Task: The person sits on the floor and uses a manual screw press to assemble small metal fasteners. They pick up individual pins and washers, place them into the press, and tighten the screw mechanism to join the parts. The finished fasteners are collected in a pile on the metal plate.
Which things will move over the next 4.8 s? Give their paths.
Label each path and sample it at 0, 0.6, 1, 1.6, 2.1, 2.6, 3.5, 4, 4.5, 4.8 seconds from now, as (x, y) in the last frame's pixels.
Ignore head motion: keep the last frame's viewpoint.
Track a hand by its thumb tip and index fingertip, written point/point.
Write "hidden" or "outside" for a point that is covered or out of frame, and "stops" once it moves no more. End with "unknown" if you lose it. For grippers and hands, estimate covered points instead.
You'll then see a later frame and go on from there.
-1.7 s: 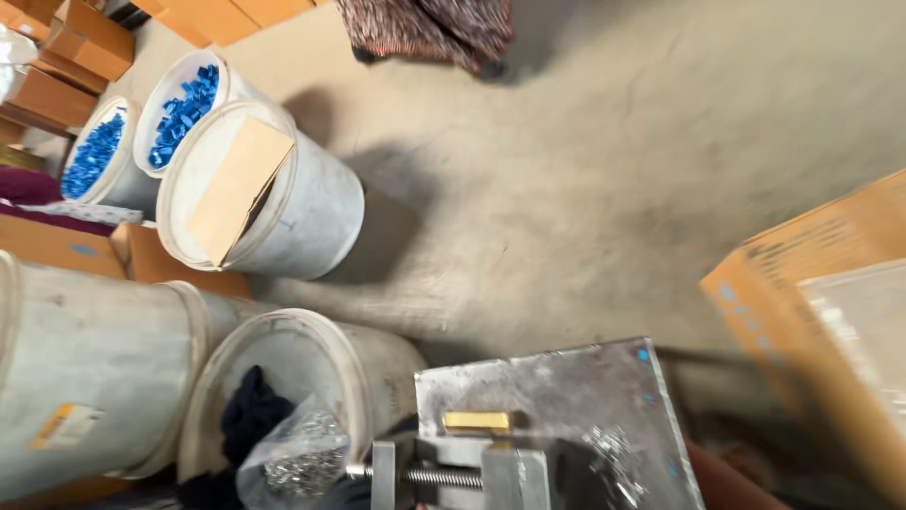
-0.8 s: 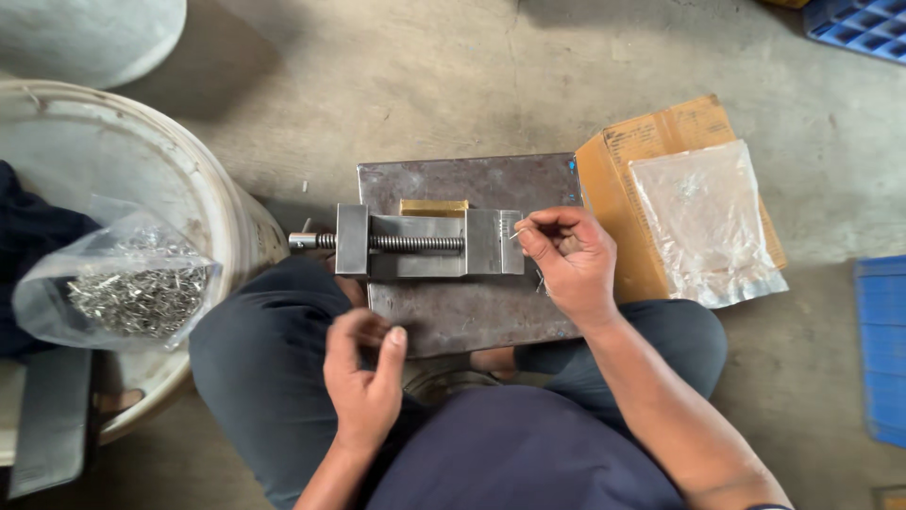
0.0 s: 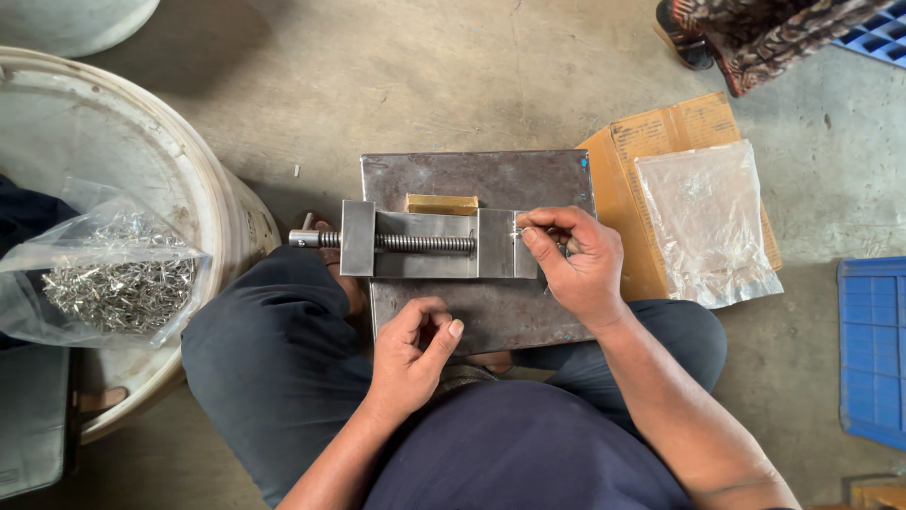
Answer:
small silver metal pin: hidden hidden (554, 298) (536, 309) (533, 318) (522, 228) hidden hidden hidden hidden
small silver metal pin: hidden hidden hidden hidden (528, 329) (518, 312) (518, 321) (524, 233) hidden hidden
left hand: (458, 325)/(450, 316) (509, 326)/(497, 311) (526, 319)/(517, 304) (530, 316)/(529, 317) (524, 336)/(513, 347) (512, 316)/(506, 334) (511, 324)/(511, 338) (514, 326)/(512, 326) stops
right hand: (529, 232)/(533, 221) (572, 293)/(571, 282) (558, 301)/(563, 299) (549, 301)/(543, 304) (542, 314)/(544, 311) (530, 230)/(534, 224) (527, 319)/(527, 310) (536, 234)/(536, 228) (551, 243)/(549, 225) (579, 289)/(580, 279)

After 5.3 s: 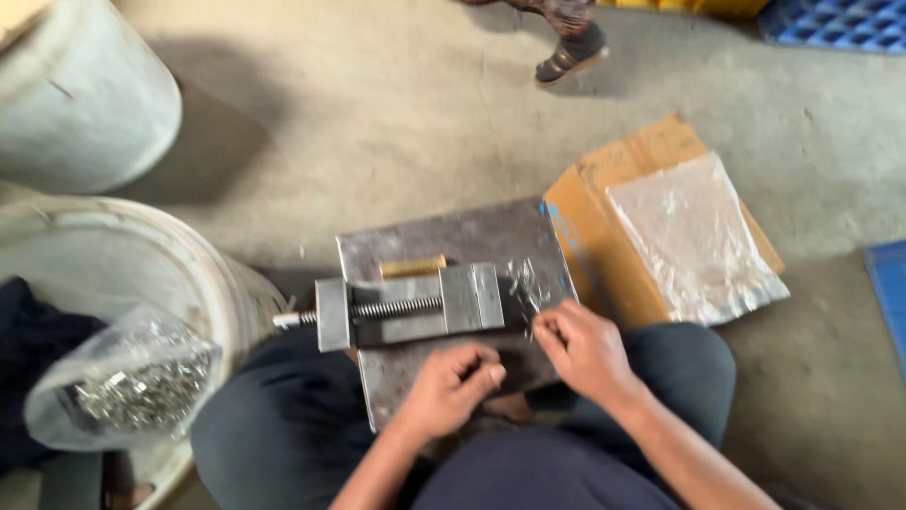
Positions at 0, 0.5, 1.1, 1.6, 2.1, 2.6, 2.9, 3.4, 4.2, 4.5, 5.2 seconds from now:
small silver metal pin: hidden (501, 359) (493, 296) (484, 288) (482, 282) (480, 288) hidden hidden hidden hidden hidden
small silver metal pin: hidden hidden hidden hidden hidden hidden hidden (527, 334) (499, 310) (484, 291) hidden
left hand: (501, 372)/(496, 368) (506, 372)/(503, 376) (500, 376)/(497, 375) (503, 374)/(500, 374) (503, 376)/(501, 375) (499, 374)/(499, 370) (496, 370)/(494, 366) (505, 368)/(503, 348) (504, 378)/(501, 368) stops
right hand: (536, 329)/(539, 326) (509, 360)/(510, 354) (505, 295)/(508, 291) (493, 286)/(497, 280) (490, 282)/(495, 278) (491, 290)/(488, 279) (538, 311)/(538, 300) (531, 340)/(535, 339) (511, 314)/(515, 309) (491, 292)/(494, 286) (539, 314)/(539, 305)

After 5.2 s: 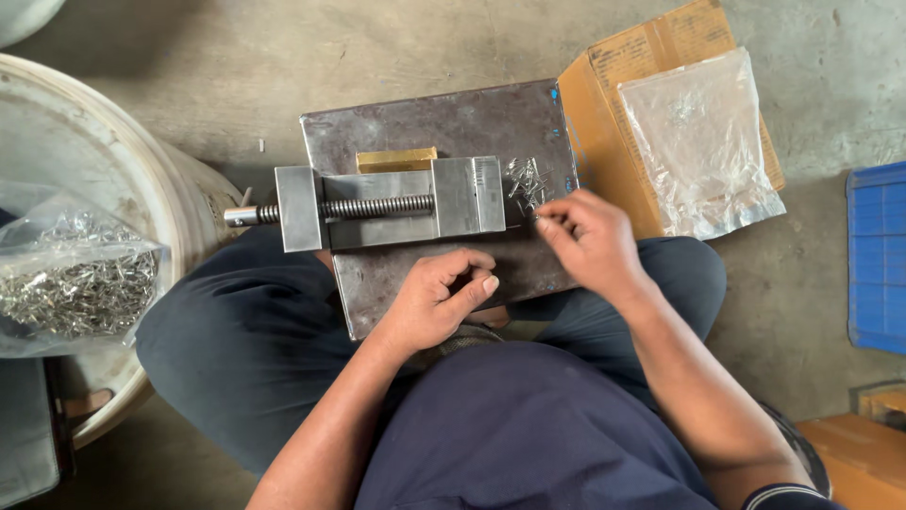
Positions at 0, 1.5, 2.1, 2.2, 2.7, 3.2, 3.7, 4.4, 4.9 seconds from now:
small silver metal pin: hidden hidden hidden hidden hidden hidden hidden (546, 240) (513, 264)
left hand: (493, 283)/(490, 272) (493, 282)/(489, 285) (494, 283)/(489, 285) (494, 284)/(489, 285) (493, 280)/(488, 281) (493, 279)/(489, 275) (502, 281)/(496, 271) (514, 277)/(503, 263) (505, 278)/(502, 254)
right hand: (540, 220)/(540, 210) (496, 184)/(496, 176) (492, 185)/(491, 177) (493, 184)/(492, 176) (510, 184)/(508, 167) (553, 205)/(549, 193) (568, 237)/(563, 225) (553, 242)/(556, 240) (528, 261)/(526, 264)

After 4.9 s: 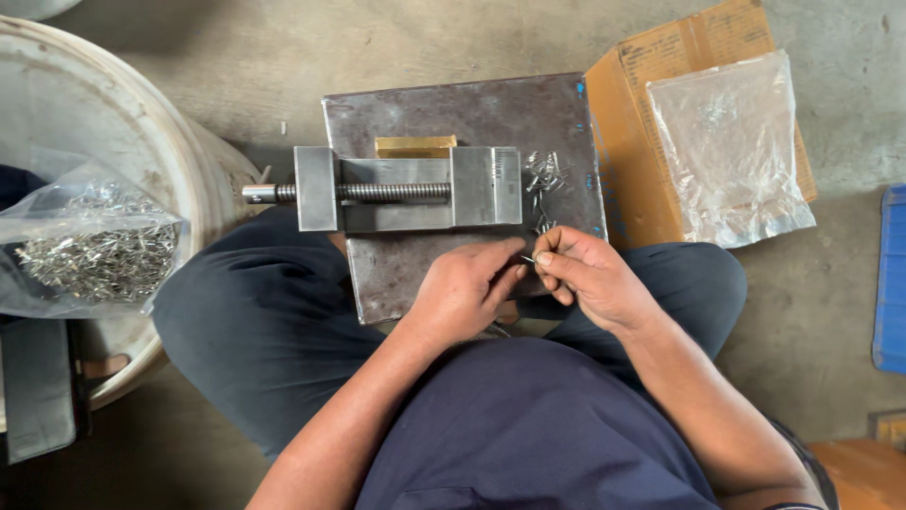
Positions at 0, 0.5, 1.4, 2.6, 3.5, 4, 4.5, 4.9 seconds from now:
small silver metal pin: (528, 259) (524, 233) (501, 175) hidden hidden hidden hidden hidden
small silver metal pin: hidden hidden hidden hidden (511, 263) (499, 186) (493, 184) hidden
left hand: (520, 272)/(518, 247) (516, 277)/(512, 259) (514, 282)/(511, 264) (481, 250)/(481, 259) (504, 275)/(497, 269) (505, 275)/(500, 256) stops
right hand: (544, 257)/(542, 261) (535, 235)/(538, 228) (510, 177)/(512, 169) (527, 255)/(529, 243) (525, 259)/(527, 254) (511, 186)/(515, 178) (506, 187)/(506, 178) (566, 229)/(566, 218)

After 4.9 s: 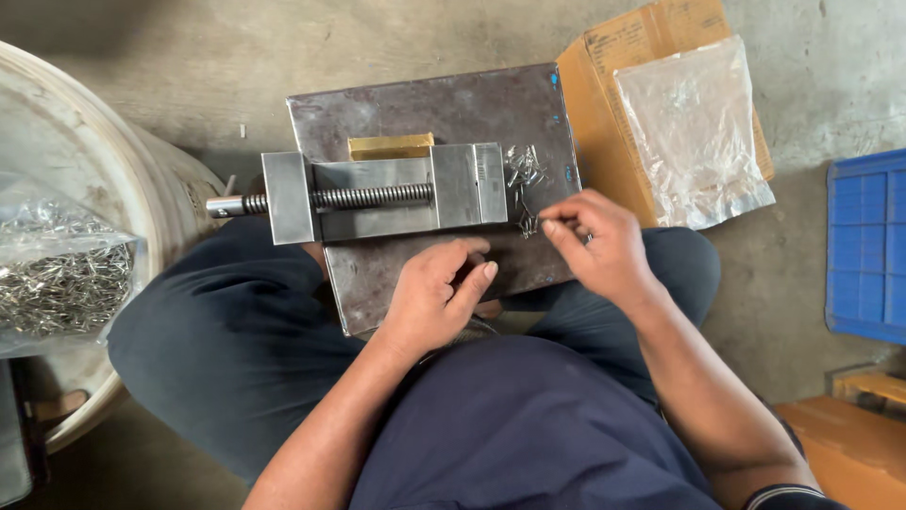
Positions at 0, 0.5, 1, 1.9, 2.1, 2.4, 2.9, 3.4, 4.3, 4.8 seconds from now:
small silver metal pin: hidden (533, 233) (528, 254) (488, 191) (485, 188) (485, 187) (483, 184) (475, 189) hidden hidden
left hand: (490, 269)/(484, 249) (492, 270)/(484, 248) (496, 273)/(490, 243) (497, 283)/(491, 257) (497, 283)/(491, 261) (498, 286)/(493, 261) (498, 285)/(493, 261) (499, 287)/(494, 250) (462, 250)/(463, 259) (481, 265)/(471, 258)
right hand: (548, 223)/(547, 212) (539, 238)/(542, 232) (536, 252)/(533, 253) (503, 192)/(505, 185) (496, 189)/(499, 181) (496, 185)/(500, 179) (495, 184)/(497, 177) (486, 188)/(487, 181) (542, 243)/(542, 232) (525, 240)/(527, 235)

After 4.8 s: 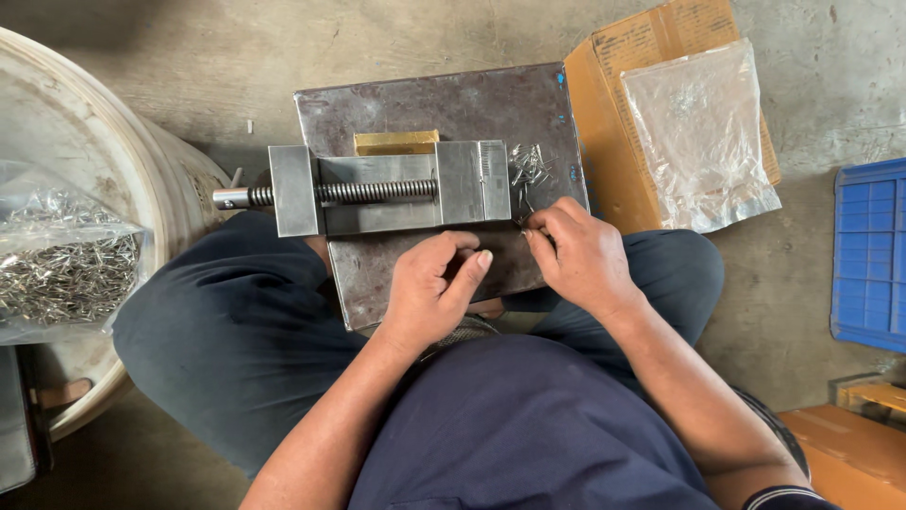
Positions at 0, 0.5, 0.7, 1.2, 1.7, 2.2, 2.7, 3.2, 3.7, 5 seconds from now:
small silver metal pin: hidden hidden hidden (540, 230) (500, 256) (488, 180) (484, 177) (483, 178) (482, 178) hidden
left hand: (485, 256)/(475, 249) (492, 279)/(477, 248) (493, 293)/(466, 243) (506, 292)/(490, 244) (492, 256)/(491, 271) (493, 264)/(489, 272) (497, 270)/(492, 270) (499, 272)/(494, 270) (500, 274)/(494, 271) (495, 269)/(489, 263)
right hand: (530, 232)/(532, 228) (546, 220)/(543, 207) (549, 217)/(547, 203) (550, 233)/(549, 230) (512, 259)/(512, 252) (500, 179)/(506, 174) (495, 175)/(501, 170) (492, 178)/(499, 173) (492, 177)/(500, 173) (549, 226)/(549, 212)

